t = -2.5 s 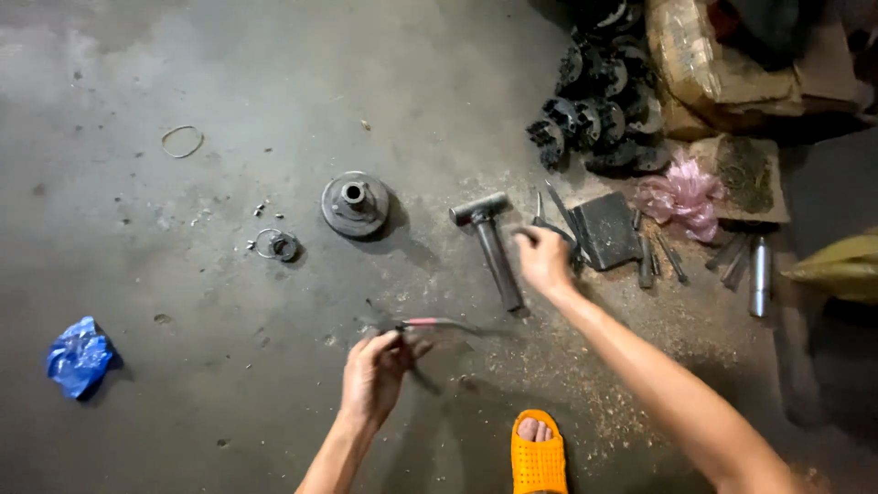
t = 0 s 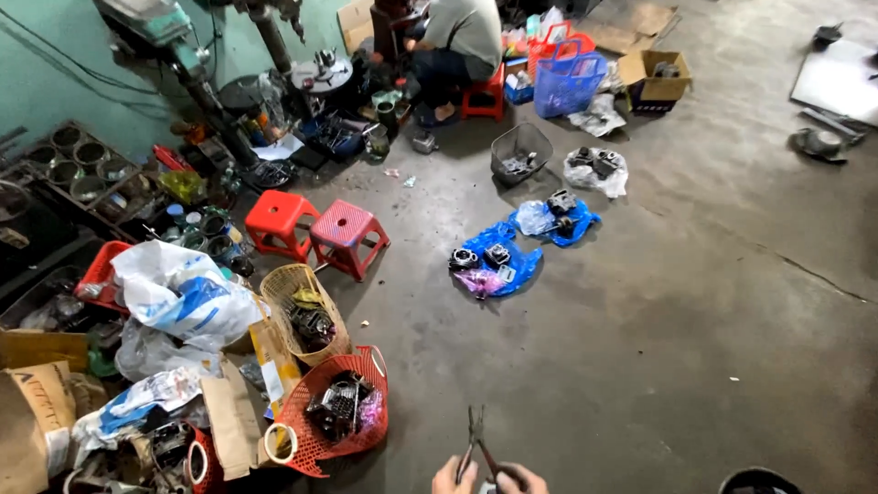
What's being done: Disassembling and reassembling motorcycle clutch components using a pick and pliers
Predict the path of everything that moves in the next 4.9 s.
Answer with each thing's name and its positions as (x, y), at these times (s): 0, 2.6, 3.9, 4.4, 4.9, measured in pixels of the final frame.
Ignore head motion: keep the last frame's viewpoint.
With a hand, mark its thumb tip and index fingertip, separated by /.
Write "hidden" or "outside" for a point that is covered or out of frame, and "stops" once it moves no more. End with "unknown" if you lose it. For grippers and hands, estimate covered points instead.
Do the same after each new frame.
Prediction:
dark metal pliers: (476, 442) (404, 161) outside hidden hidden
left hand: (472, 466)/(471, 472) (437, 177)/(437, 181) unknown
right hand: (502, 479)/(495, 469) (403, 165)/(403, 169) outside outside unknown

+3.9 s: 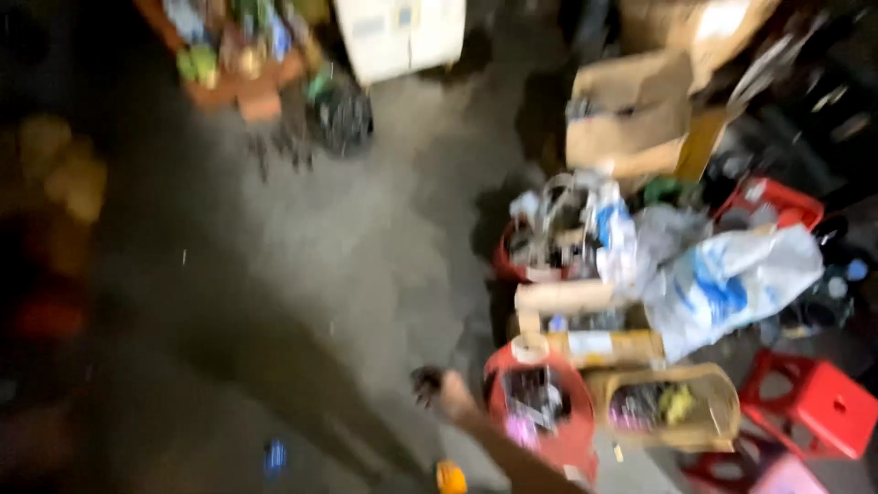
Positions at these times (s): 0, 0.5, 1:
right hand: (426, 387)/(417, 377) (453, 275)/(451, 277) unknown

